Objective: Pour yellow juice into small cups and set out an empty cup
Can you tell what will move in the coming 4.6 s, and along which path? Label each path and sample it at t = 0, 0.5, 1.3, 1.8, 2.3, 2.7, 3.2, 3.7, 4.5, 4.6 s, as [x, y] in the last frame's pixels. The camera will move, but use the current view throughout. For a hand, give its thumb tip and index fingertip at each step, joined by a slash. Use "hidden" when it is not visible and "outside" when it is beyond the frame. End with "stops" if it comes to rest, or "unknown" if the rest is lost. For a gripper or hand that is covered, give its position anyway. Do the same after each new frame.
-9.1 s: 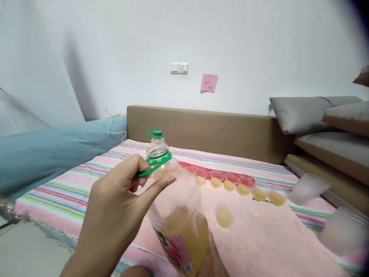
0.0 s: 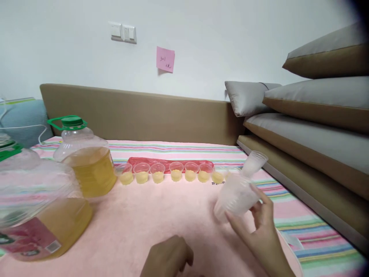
stack of clear plastic cups: [236, 197] [185, 224] [181, 226] [190, 218] [290, 183] [289, 187] [281, 188] [281, 191] stops
empty clear plastic cup: hidden hidden hidden [153, 210] [174, 220] [179, 225] [182, 225] [183, 224] [180, 221] [181, 220]
left hand: [201, 272]/[188, 269] [180, 251]/[156, 210] [176, 241]/[155, 214] [131, 220]/[116, 205] [168, 220]/[151, 205] [178, 228]/[164, 210] [181, 230]/[167, 212] [182, 231]/[169, 212] [177, 229]/[168, 208] [177, 229]/[169, 209]
right hand: [229, 211]/[251, 186] [191, 241]/[200, 209] [189, 240]/[194, 216] [193, 229]/[200, 208] [270, 189]/[322, 183] [273, 186]/[314, 186] [268, 190]/[301, 188] [245, 203]/[254, 188] [188, 228]/[191, 204] [188, 227]/[192, 203]

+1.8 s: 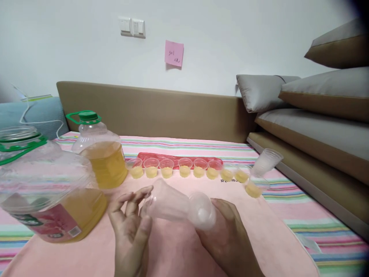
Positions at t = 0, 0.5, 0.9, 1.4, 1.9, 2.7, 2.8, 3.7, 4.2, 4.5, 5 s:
stack of clear plastic cups: [201, 212] [311, 182] [306, 186] [297, 188] [298, 191] stops
empty clear plastic cup: [164, 202] [184, 213] [189, 219] [191, 219] [192, 218] [189, 214] stops
left hand: [147, 210]/[131, 195] [180, 212]/[163, 197] [190, 220]/[175, 203] [193, 223]/[178, 205] [193, 224]/[180, 205] [188, 222]/[179, 202] [188, 222]/[179, 202] [169, 205]/[164, 196] unknown
right hand: [205, 223]/[212, 203] [287, 188]/[348, 183] [288, 185]/[337, 187] [282, 188]/[320, 188] [260, 201]/[270, 185] [199, 222]/[201, 199] [199, 221]/[202, 198] [212, 209]/[214, 195] [222, 202]/[219, 197] [224, 204]/[219, 200] [227, 205]/[221, 200]

